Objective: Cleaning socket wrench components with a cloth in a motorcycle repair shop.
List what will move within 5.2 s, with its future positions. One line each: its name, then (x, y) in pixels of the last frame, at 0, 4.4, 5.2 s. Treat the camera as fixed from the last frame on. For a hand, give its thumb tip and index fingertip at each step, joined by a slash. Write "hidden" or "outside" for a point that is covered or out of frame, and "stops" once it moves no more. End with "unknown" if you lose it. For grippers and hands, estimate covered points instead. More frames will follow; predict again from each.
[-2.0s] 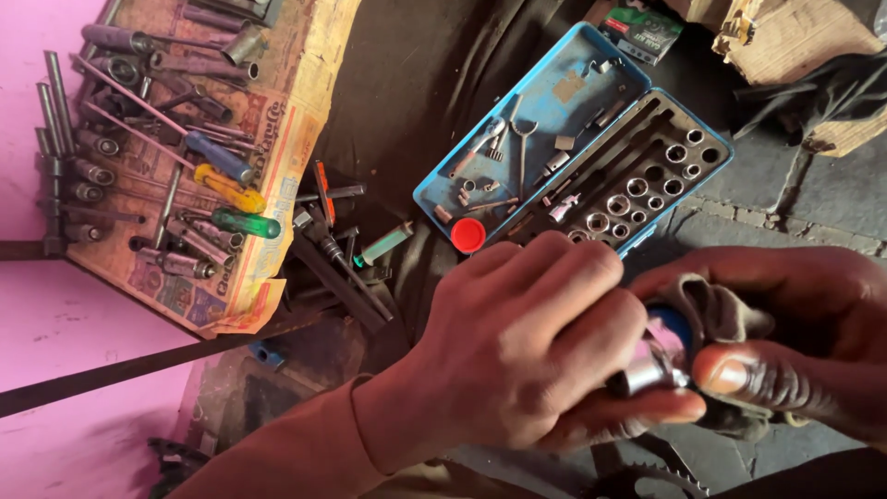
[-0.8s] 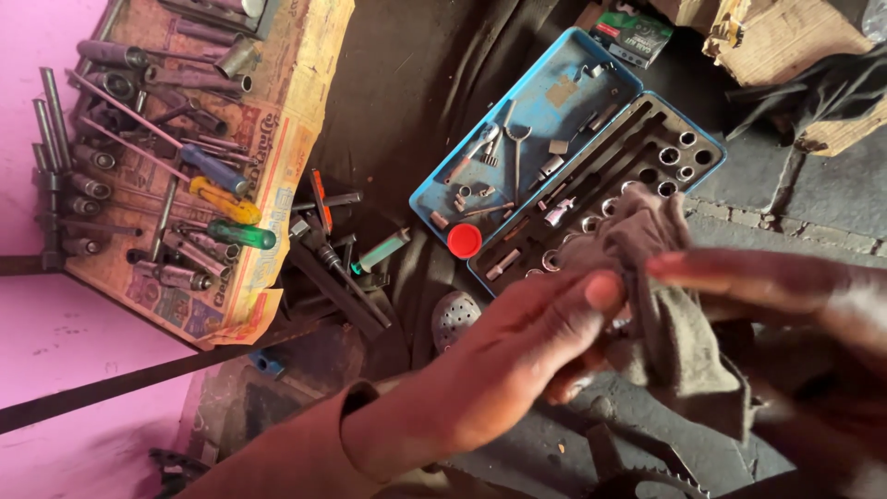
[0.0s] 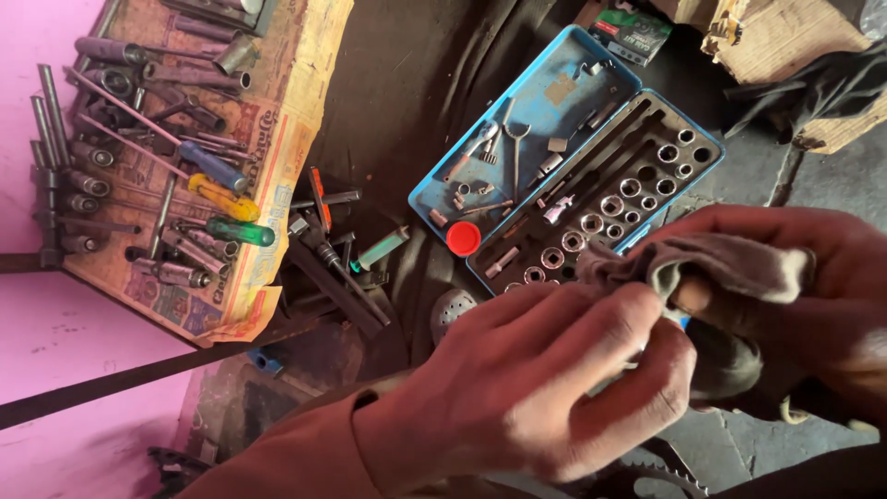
grey-brown cloth rag: (707, 298) hidden (636, 209)
chrome socket with blue band: (667, 154) hidden (693, 152)
left hand: (636, 364)/(649, 344) (651, 151)/(659, 131) (670, 159)/(698, 133)

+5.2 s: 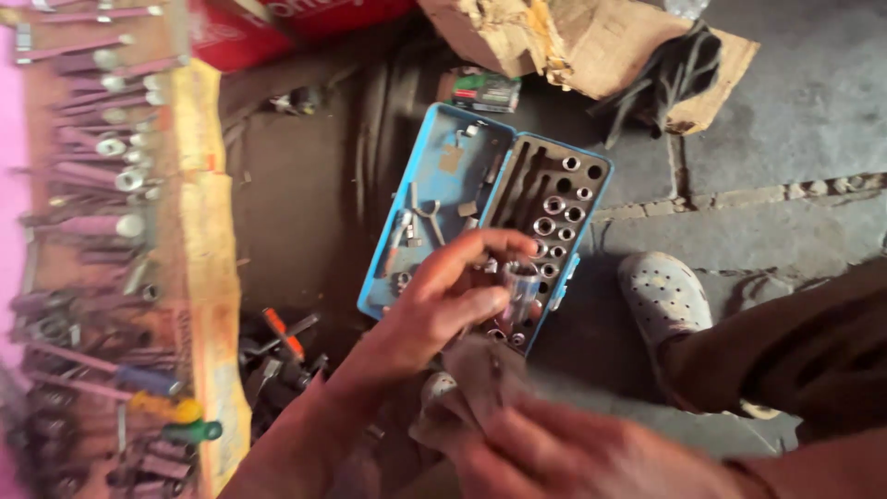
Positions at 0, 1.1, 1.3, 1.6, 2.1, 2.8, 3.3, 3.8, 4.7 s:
grey-brown cloth rag: (471, 388) (424, 433) (430, 406) (416, 421) (440, 438) (427, 478) (430, 477) (425, 442) outside
chrome socket with blue band: (517, 291) outside outside outside outside outside outside outside outside
left hand: (505, 296)/(528, 252) outside outside outside outside outside outside outside outside
right hand: (517, 473)/(464, 446) (456, 381)/(377, 331) (465, 410)/(397, 381) (414, 455)/(369, 420) (423, 476)/(406, 432) outside/(384, 478) outside/(397, 476) (481, 452)/(425, 424) outside

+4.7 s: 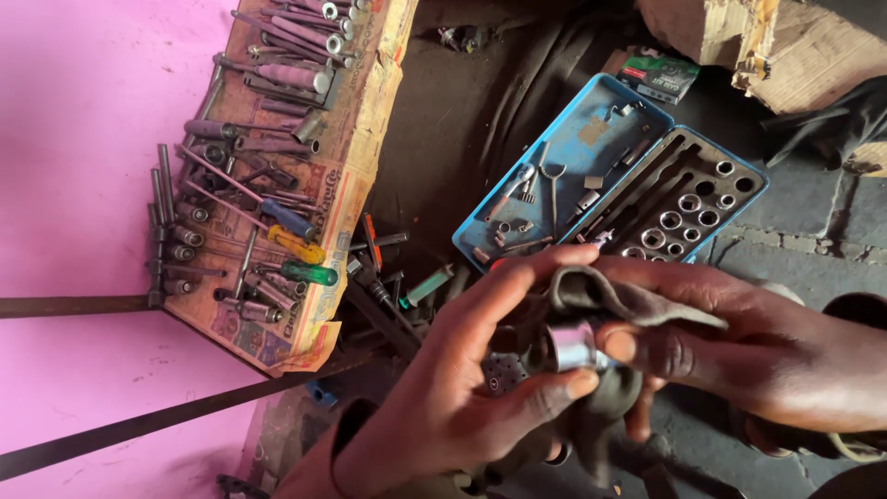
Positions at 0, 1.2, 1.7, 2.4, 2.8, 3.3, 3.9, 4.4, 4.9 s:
grey-brown cloth rag: (610, 340) (626, 322) (640, 347) (632, 351) (618, 317) (608, 305) (599, 300) (609, 270) (595, 265)
chrome socket with blue band: (575, 347) (572, 321) (606, 368) hidden hidden hidden hidden (567, 236) (543, 232)
left hand: (584, 384)/(581, 259) (591, 349)/(588, 283) (596, 380)/(583, 315) (574, 359)/(571, 299) (596, 359)/(560, 294) (607, 341)/(572, 276) (638, 364)/(586, 260) (540, 211)/(565, 191) (561, 222)/(578, 188)
right hand: (627, 351)/(551, 298) (608, 331)/(585, 298) (631, 346)/(593, 327) (652, 393)/(607, 375) (623, 365)/(572, 291) (639, 358)/(594, 259) (654, 302)/(613, 275) (616, 193)/(590, 198) (613, 243)/(581, 204)

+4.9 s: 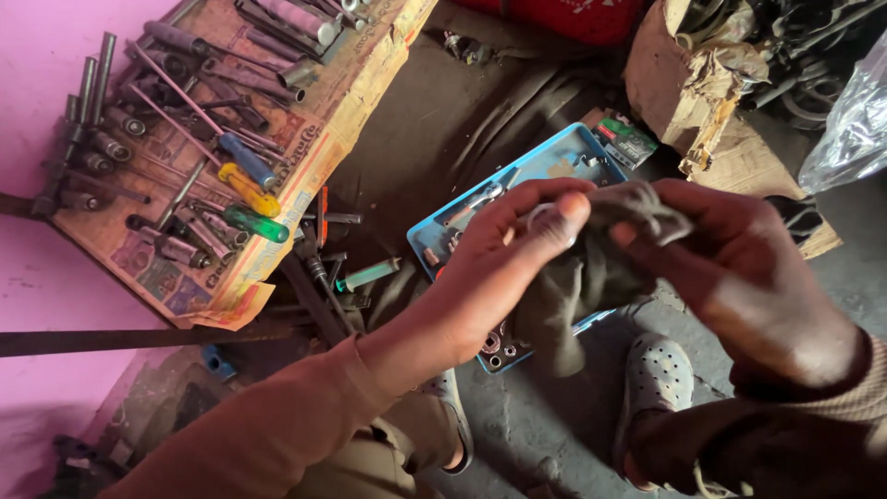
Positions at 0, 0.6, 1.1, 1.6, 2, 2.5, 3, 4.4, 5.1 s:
grey-brown cloth rag: (589, 270) (637, 288) (642, 309) (584, 365) (581, 327) (589, 311) (604, 307) (636, 251) (610, 310)
chrome socket with blue band: (550, 226) (571, 249) (551, 312) (531, 377) (522, 349) (529, 340) (565, 322) (531, 261) (513, 266)
left hand: (576, 217)/(590, 193) (576, 273)/(592, 225) (617, 349)/(618, 322) (564, 425)/(555, 369) (532, 392)/(516, 306) (542, 375)/(533, 282) (548, 343)/(539, 291) (529, 278)/(540, 242) (526, 280)/(508, 246)
right hand: (614, 252)/(589, 210) (674, 219)/(628, 227) (598, 366)/(575, 319) (586, 401)/(578, 381) (573, 405)/(556, 372) (573, 376)/(537, 325) (585, 349)/(555, 313) (601, 305)/(575, 261) (611, 324)/(584, 296)

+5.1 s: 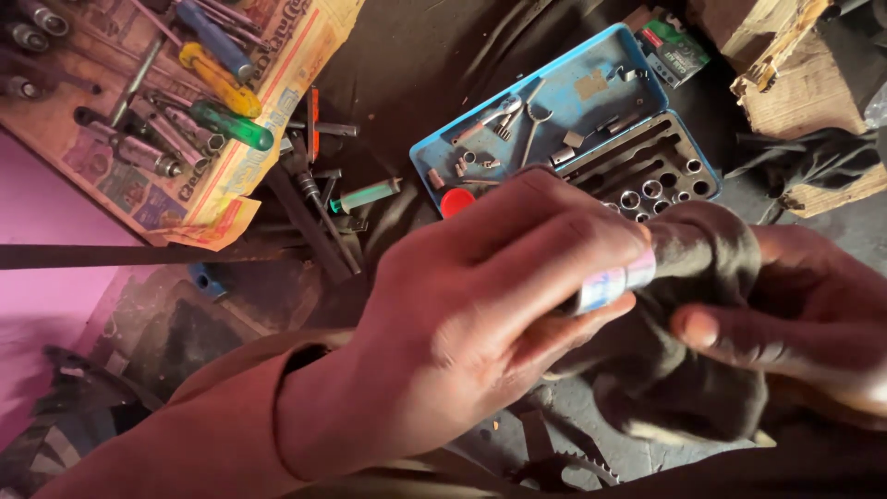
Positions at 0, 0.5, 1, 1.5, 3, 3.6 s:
grey-brown cloth rag: (686, 312) (714, 316) (663, 314) (702, 281) (699, 263) outside
chrome socket with blue band: (613, 280) (608, 273) (559, 220) (581, 303) (665, 359) (738, 257)
left hand: (624, 299)/(618, 253) (636, 344)/(649, 265) (588, 208)/(601, 218) (598, 342)/(645, 260) (668, 337)/(678, 303) (721, 284)/(753, 186)
right hand: (688, 333)/(650, 287) (688, 355)/(651, 318) (711, 383)/(713, 315) (746, 365)/(741, 329) (655, 395)/(683, 317) (782, 355)/(748, 338)

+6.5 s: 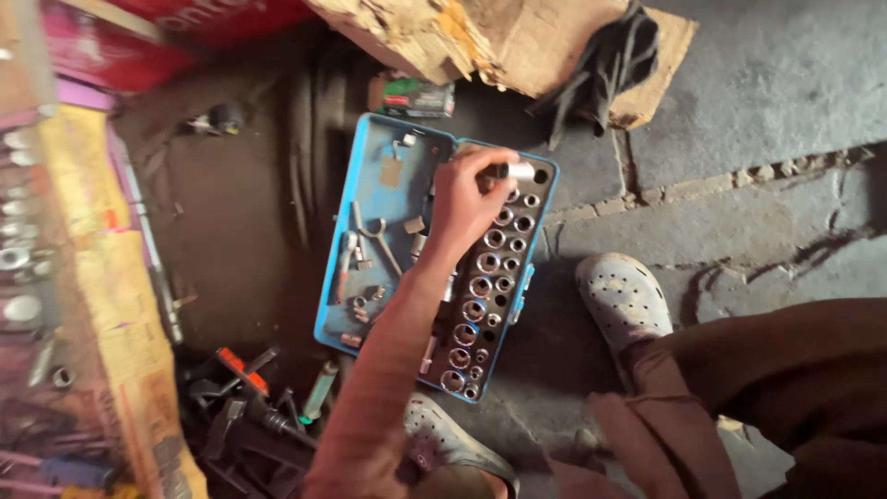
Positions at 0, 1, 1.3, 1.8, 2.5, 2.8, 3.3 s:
grey-brown cloth rag: (665, 437) outside outside outside outside outside outside
long silver deep socket: (514, 172) outside outside outside outside outside outside
left hand: (504, 179)/(508, 155) outside outside outside outside outside outside

